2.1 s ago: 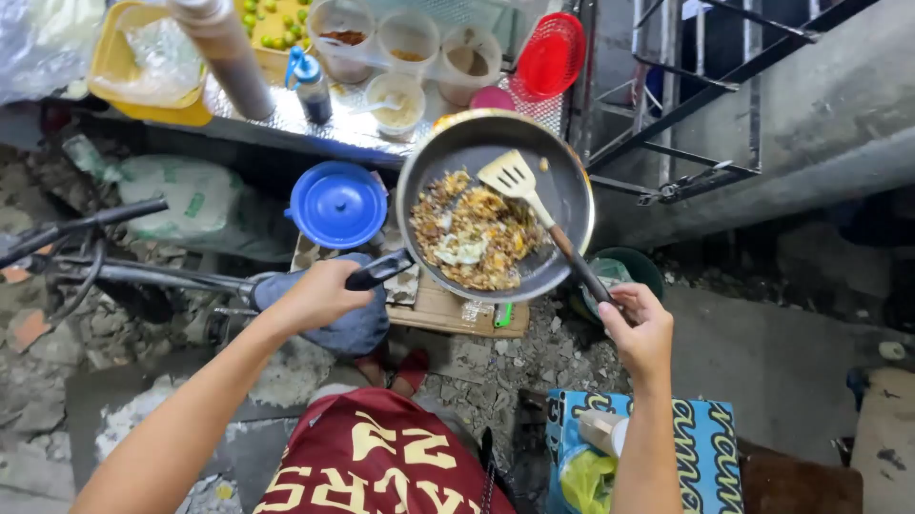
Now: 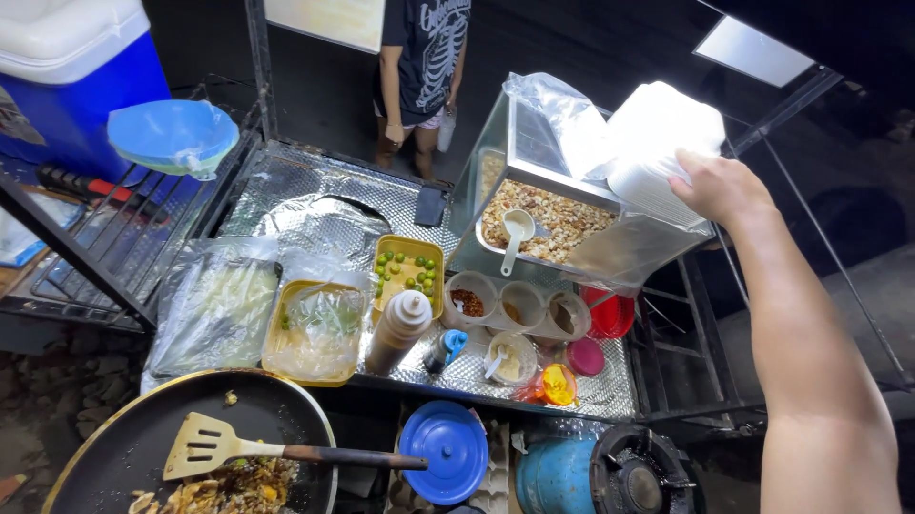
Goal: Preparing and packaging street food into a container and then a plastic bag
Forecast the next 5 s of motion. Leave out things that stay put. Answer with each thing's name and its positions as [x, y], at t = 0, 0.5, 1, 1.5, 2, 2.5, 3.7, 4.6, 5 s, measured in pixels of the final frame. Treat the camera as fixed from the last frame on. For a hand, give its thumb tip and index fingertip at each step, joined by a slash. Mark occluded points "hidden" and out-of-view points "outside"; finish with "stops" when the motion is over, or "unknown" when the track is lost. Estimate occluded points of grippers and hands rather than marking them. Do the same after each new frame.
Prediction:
cream slotted spatula with dark handle: hidden hidden [263, 467] [335, 509] outside outside outside outside outside
white foam clamshell container: [662, 131] [727, 81] outside outside outside outside outside stops
right hand: [674, 179]/[677, 147] [782, 104]/[790, 74] [599, 460]/[579, 452] [446, 510]/[443, 512] outside outside outside outside outside

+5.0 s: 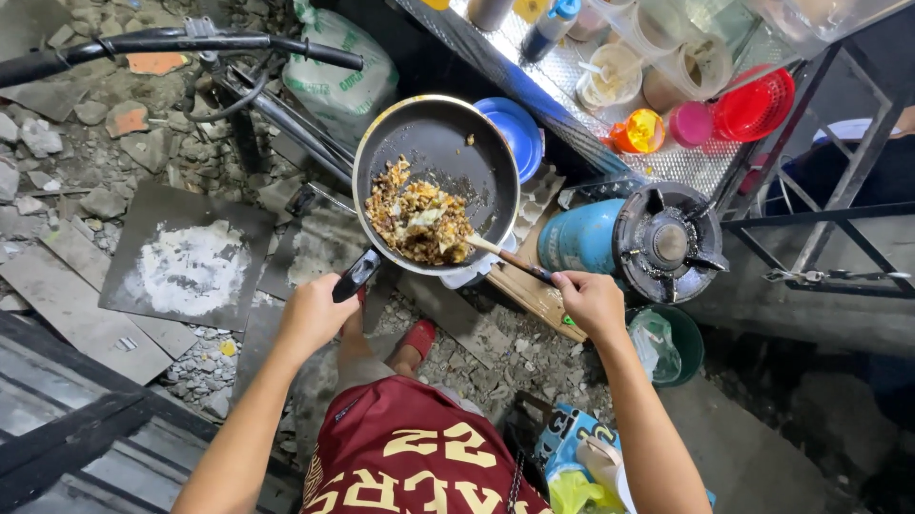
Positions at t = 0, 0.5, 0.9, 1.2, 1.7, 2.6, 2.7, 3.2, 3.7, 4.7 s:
black frying pan: [436, 184] [421, 168] [414, 169] [397, 163] [381, 152] [380, 152] [381, 152] [387, 159] [400, 165] [440, 175]
cream slotted spatula with dark handle: [490, 248] [505, 240] [528, 249] [544, 261] [518, 267] [531, 226] [531, 222] [516, 242] [523, 269] [475, 194]
chopped fried meat and egg: [419, 217] [420, 205] [409, 206] [388, 200] [373, 191] [373, 191] [374, 191] [380, 199] [392, 205] [427, 209]
left hand: [355, 302]/[343, 303] [352, 293]/[341, 297] [349, 293]/[338, 296] [339, 289]/[327, 293] [331, 289]/[320, 290] [331, 291]/[320, 296] [332, 291]/[321, 297] [339, 297]/[329, 305] [357, 302]/[346, 306] [407, 302]/[388, 309]
right hand: [557, 277]/[550, 279] [571, 282]/[566, 280] [595, 295]/[591, 294] [613, 306]/[610, 304] [582, 297]/[578, 301] [592, 236]/[603, 236] [590, 236]/[601, 235] [581, 273]/[586, 258] [578, 326]/[590, 315] [507, 280]/[516, 257]

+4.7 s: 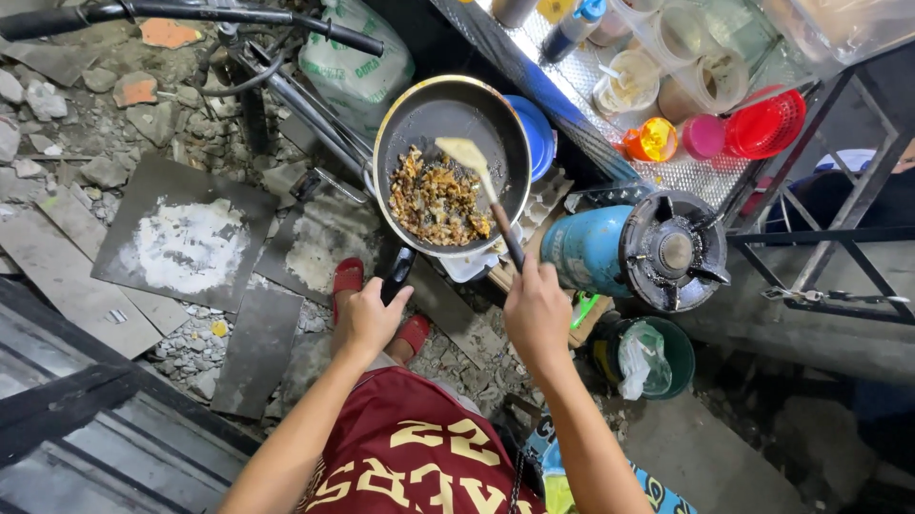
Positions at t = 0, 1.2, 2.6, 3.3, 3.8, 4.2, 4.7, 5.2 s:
black frying pan: [452, 166] [454, 160] [472, 165] [474, 168] [470, 159] [467, 156] [463, 151] [472, 152]
cream slotted spatula with dark handle: [488, 186] [521, 224] [515, 251] [521, 254] [524, 262] [521, 253] [518, 245] [541, 246]
chopped fried meat and egg: [436, 198] [447, 217] [453, 225] [457, 229] [458, 224] stops
left hand: [409, 290]/[389, 295] [407, 285]/[386, 293] [411, 282]/[387, 286] [411, 282]/[387, 284] [409, 275]/[386, 281] [408, 273]/[385, 279] [406, 269]/[384, 276] [413, 274]/[392, 280]
right hand: [512, 274]/[523, 252] [553, 301]/[559, 279] [552, 322]/[556, 298] [559, 328]/[562, 303] [553, 333]/[559, 313] [551, 322]/[555, 300] [546, 314]/[550, 293] [575, 328]/[580, 304]

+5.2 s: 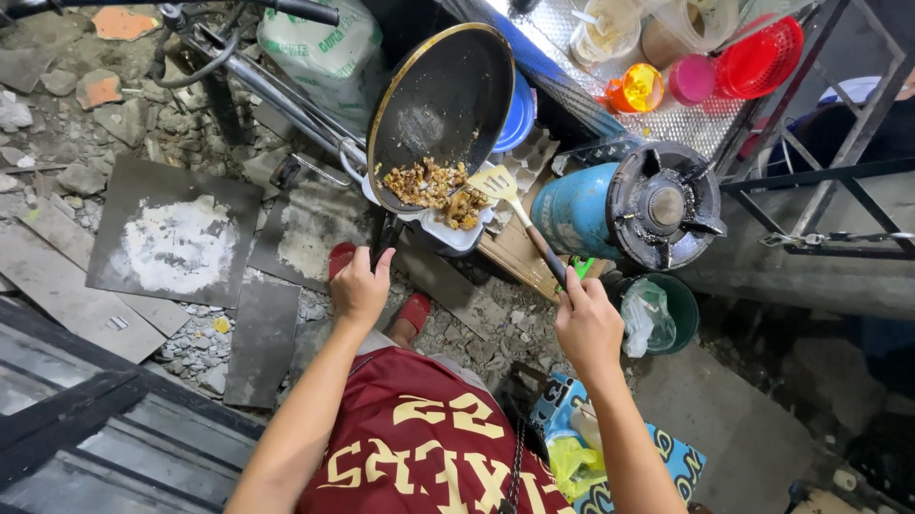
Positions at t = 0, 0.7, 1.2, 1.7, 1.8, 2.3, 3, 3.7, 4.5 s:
black frying pan: [440, 119] [454, 117] [457, 114] [456, 114] [454, 115] [459, 117] stops
cream slotted spatula with dark handle: [520, 213] [497, 200] [477, 194] [492, 218] [495, 219] [501, 204] [508, 178] [526, 184] [487, 232]
chopped fried meat and egg: [436, 191] [450, 197] [455, 198] [459, 204] stops
left hand: [393, 253]/[372, 262] [406, 248]/[385, 256] [411, 245]/[391, 251] [409, 246]/[389, 252] [407, 247]/[387, 253] [400, 251]/[379, 259] [404, 236]/[382, 251] [403, 250]/[381, 260] [410, 252]/[389, 262]
right hand: [562, 294]/[565, 269] [542, 271]/[542, 246] [525, 274]/[527, 250] [542, 283]/[541, 261] [548, 284]/[547, 262] [557, 268]/[556, 244] [566, 252]/[566, 226] [574, 264]/[577, 238] [534, 309]/[535, 286]

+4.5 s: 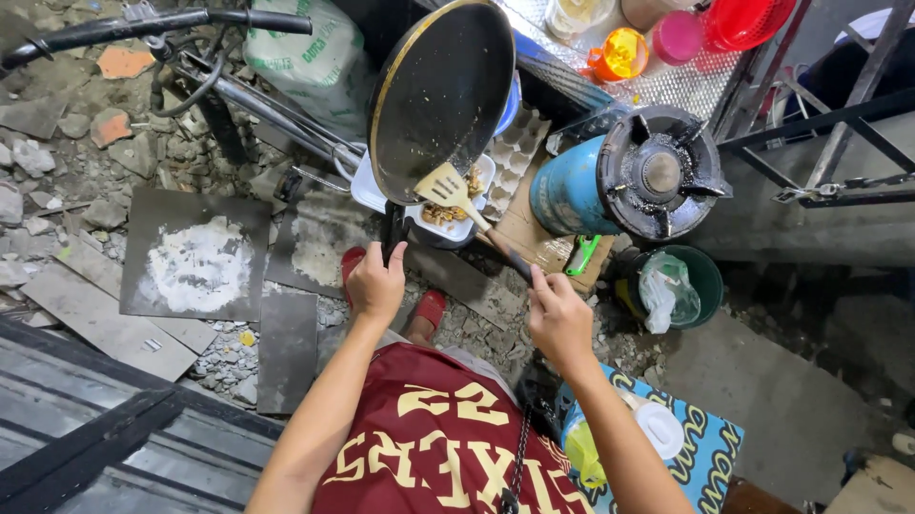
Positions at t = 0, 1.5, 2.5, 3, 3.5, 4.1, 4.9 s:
black frying pan: [442, 101] [455, 102] [674, 145] stops
cream slotted spatula with dark handle: [476, 217] [502, 175] [766, 313] [691, 250] [458, 178] [447, 174] [438, 200]
white foam clamshell container: [427, 200] [427, 200] [427, 200] [427, 200] [401, 168] [383, 158] [378, 158]
chopped fried meat and egg: [450, 207] [450, 207] [450, 207] [450, 207] [438, 197] [417, 192] [409, 192]
left hand: [405, 246]/[386, 258] [400, 240]/[381, 253] [610, 260]/[594, 277] [435, 231]/[440, 241] [412, 208]/[424, 211] [386, 197]/[403, 199] [372, 192]/[394, 185]
right hand: [531, 289]/[530, 266] [559, 255]/[557, 230] [727, 418]/[723, 403] [705, 369]/[711, 346] [512, 222]/[516, 202] [499, 222]/[506, 204] [487, 256]/[497, 234]

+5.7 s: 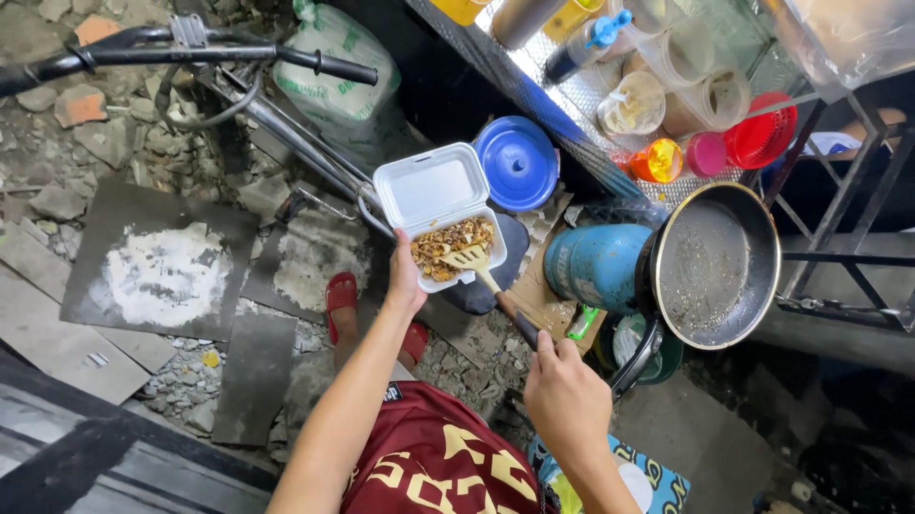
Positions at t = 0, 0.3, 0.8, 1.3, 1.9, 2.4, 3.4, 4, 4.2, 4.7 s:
cream slotted spatula with dark handle: [489, 281] [484, 252] [496, 217] [489, 212] [570, 208] [636, 234] [712, 285] [724, 256] stops
white foam clamshell container: [440, 217] [428, 181] [435, 120] [453, 106] [499, 116] [569, 125] [523, 73] outside outside outside
chopped fried meat and egg: [450, 248] [441, 216] [442, 163] [465, 154] [500, 162] [561, 168] [520, 123] outside outside outside
squeeze bottle of brown sauce: [523, 19] [523, 19] [523, 19] [523, 19] [523, 19] [523, 19] [523, 19] outside outside outside
left hand: [398, 230]/[427, 224] [382, 195]/[416, 189] [378, 131]/[421, 135] [396, 123]/[444, 121] [433, 120]/[480, 121] [492, 118]/[534, 125] [443, 66]/[493, 79] outside outside outside
right hand: [533, 357]/[544, 332] [529, 338]/[542, 314] [527, 319]/[545, 295] [531, 317]/[550, 289] [632, 320]/[643, 288] [682, 357]/[680, 337] [702, 366]/[714, 370] outside outside outside

